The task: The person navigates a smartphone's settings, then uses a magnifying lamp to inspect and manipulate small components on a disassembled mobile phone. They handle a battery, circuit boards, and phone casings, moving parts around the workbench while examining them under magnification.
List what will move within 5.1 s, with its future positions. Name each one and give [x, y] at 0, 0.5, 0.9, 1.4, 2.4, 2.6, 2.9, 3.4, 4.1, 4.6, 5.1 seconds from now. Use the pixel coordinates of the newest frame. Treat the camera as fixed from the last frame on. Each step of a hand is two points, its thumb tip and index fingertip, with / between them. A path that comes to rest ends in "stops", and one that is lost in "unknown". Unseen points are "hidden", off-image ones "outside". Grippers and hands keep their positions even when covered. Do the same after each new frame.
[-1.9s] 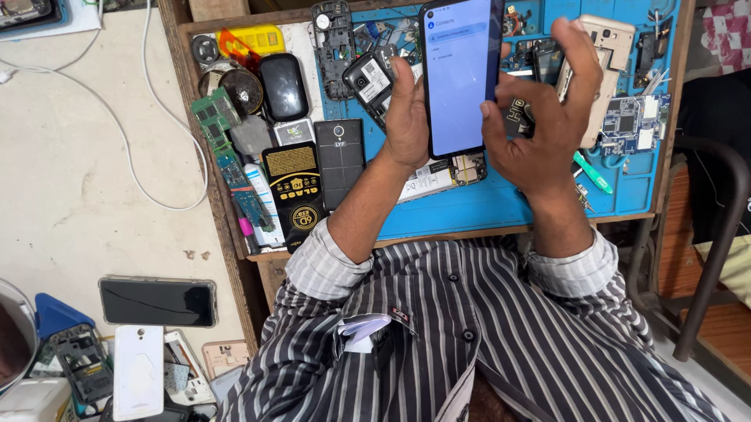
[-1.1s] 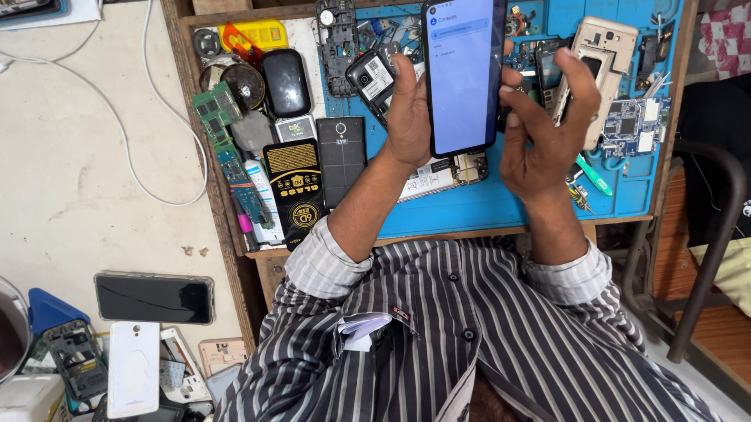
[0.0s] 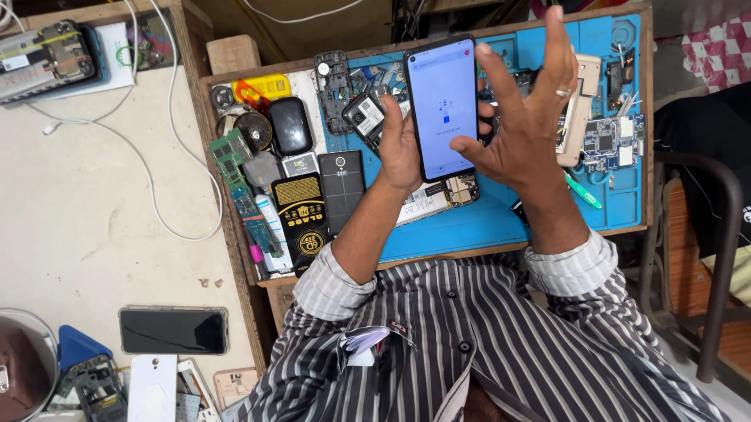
black touchscreen smartphone: [444, 108] [443, 108] [437, 106] [426, 96] [431, 105] [435, 109] [438, 112] [444, 112] stops
left hand: [376, 100]/[472, 81] [375, 95]/[473, 77] [371, 84]/[466, 70] [382, 80]/[439, 47] [368, 100]/[451, 83] [371, 105]/[454, 90] [383, 105]/[457, 95] [405, 106]/[462, 97] [419, 112]/[469, 99] [444, 120]/[469, 106] [396, 110]/[463, 99]
right hand: [448, 146]/[481, 50] [458, 141]/[493, 52] [524, 97]/[516, 67] [498, 118]/[486, 96] [452, 161]/[466, 131] [449, 169]/[469, 127] [455, 170]/[479, 122] [456, 166]/[481, 115] [461, 171]/[494, 105] stops

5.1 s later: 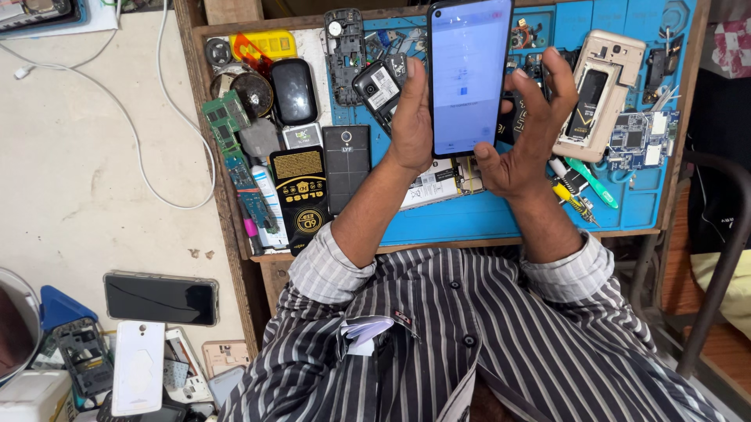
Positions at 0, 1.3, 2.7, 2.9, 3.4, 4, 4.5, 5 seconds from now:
left hand: [412, 66]/[489, 60] [400, 66]/[485, 57] [412, 70]/[498, 61] [411, 70]/[495, 59] [410, 73]/[496, 66] stops
right hand: [480, 145]/[520, 73] [503, 113]/[517, 77] [512, 105]/[530, 61] [504, 111]/[527, 64] [490, 123]/[528, 64] [494, 121]/[529, 68] [460, 114]/[524, 22] [476, 119]/[531, 36]

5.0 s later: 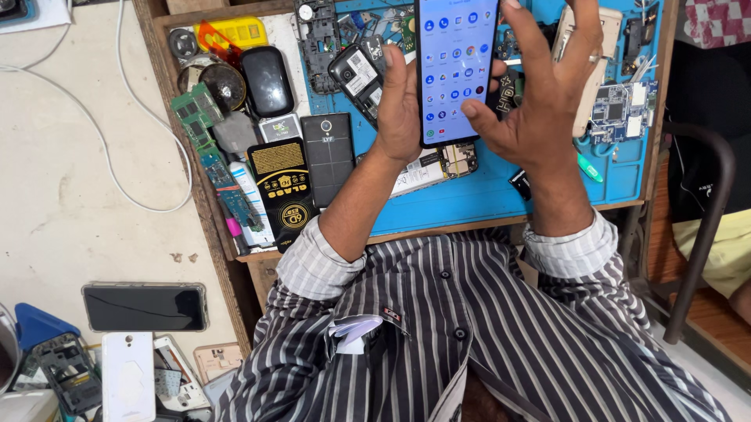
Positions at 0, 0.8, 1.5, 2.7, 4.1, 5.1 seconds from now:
left hand: [383, 55]/[479, 44] [379, 49]/[467, 32] [381, 52]/[477, 36] [377, 49]/[479, 36] [387, 55]/[479, 51] [392, 57]/[474, 50]
right hand: [459, 101]/[511, 8] [422, 141]/[452, 40] [437, 121]/[442, 71] [466, 89]/[513, 4] [444, 142]/[459, 48] [455, 151]/[474, 40]

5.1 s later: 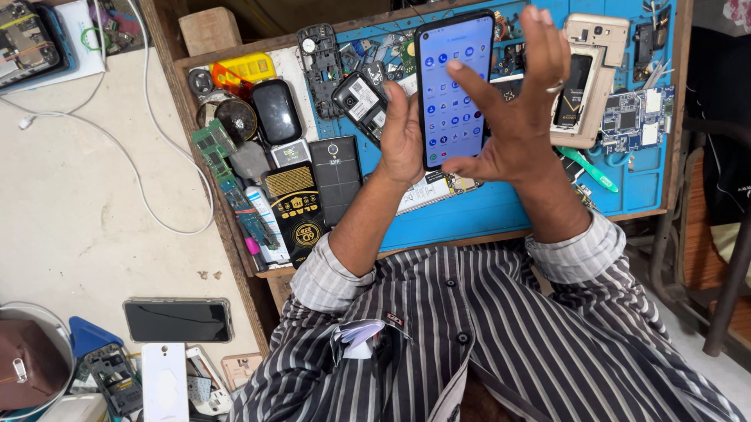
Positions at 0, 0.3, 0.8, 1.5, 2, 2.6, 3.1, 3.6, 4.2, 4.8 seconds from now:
black touchscreen smartphone: [454, 90] [456, 93] [457, 94] [449, 91] [447, 89] [435, 86] [433, 86] stops
left hand: [382, 86]/[464, 70] [384, 89]/[469, 78] [386, 92]/[466, 75] [375, 93]/[472, 79] [374, 91]/[469, 77] [381, 70]/[457, 54] [381, 72]/[460, 66] [380, 73]/[455, 51] stops
right hand: [445, 170]/[454, 66] [439, 179]/[442, 66] [457, 176]/[463, 71] [497, 147]/[498, 55] [490, 153]/[485, 62] [481, 179]/[466, 88] [442, 204]/[426, 110] [468, 178]/[453, 89] [462, 173]/[449, 88] [461, 165]/[456, 78]

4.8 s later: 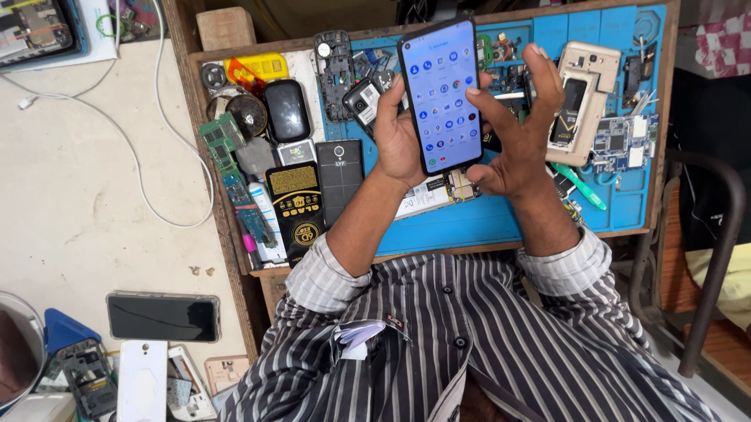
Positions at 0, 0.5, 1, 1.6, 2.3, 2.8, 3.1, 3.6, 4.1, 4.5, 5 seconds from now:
black touchscreen smartphone: [444, 95] [442, 96] [425, 83] [420, 83] [429, 76] [433, 74] stops
left hand: [393, 80]/[467, 66] [394, 66]/[477, 71] [373, 50]/[457, 51] [365, 51]/[452, 49] [372, 38]/[460, 34] [377, 48]/[468, 46] [381, 43]/[471, 41] [384, 48]/[469, 35] [385, 51]/[466, 40] [386, 51]/[466, 35] [383, 51]/[467, 26]
right hand: [471, 173]/[470, 93] [478, 155]/[479, 74] [502, 143]/[501, 51] [502, 140]/[508, 44] [495, 84]/[480, 42] [490, 84]/[485, 53] [471, 113]/[485, 61] [469, 110]/[452, 98] [462, 100]/[452, 88] [468, 102]/[478, 96] [473, 131]/[483, 107]

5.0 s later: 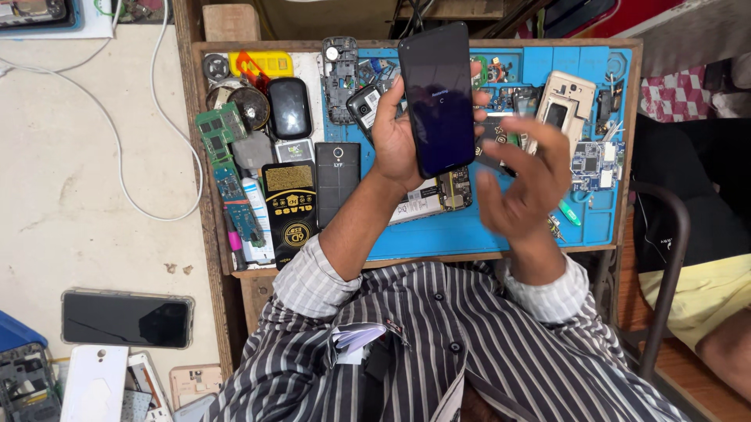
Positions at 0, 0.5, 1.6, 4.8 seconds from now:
left hand: [394, 76]/[473, 65] [403, 82]/[477, 73] [465, 122]/[454, 59] [389, 59]/[473, 63]
right hand: [478, 160]/[489, 139] outside [449, 169]/[475, 88] outside

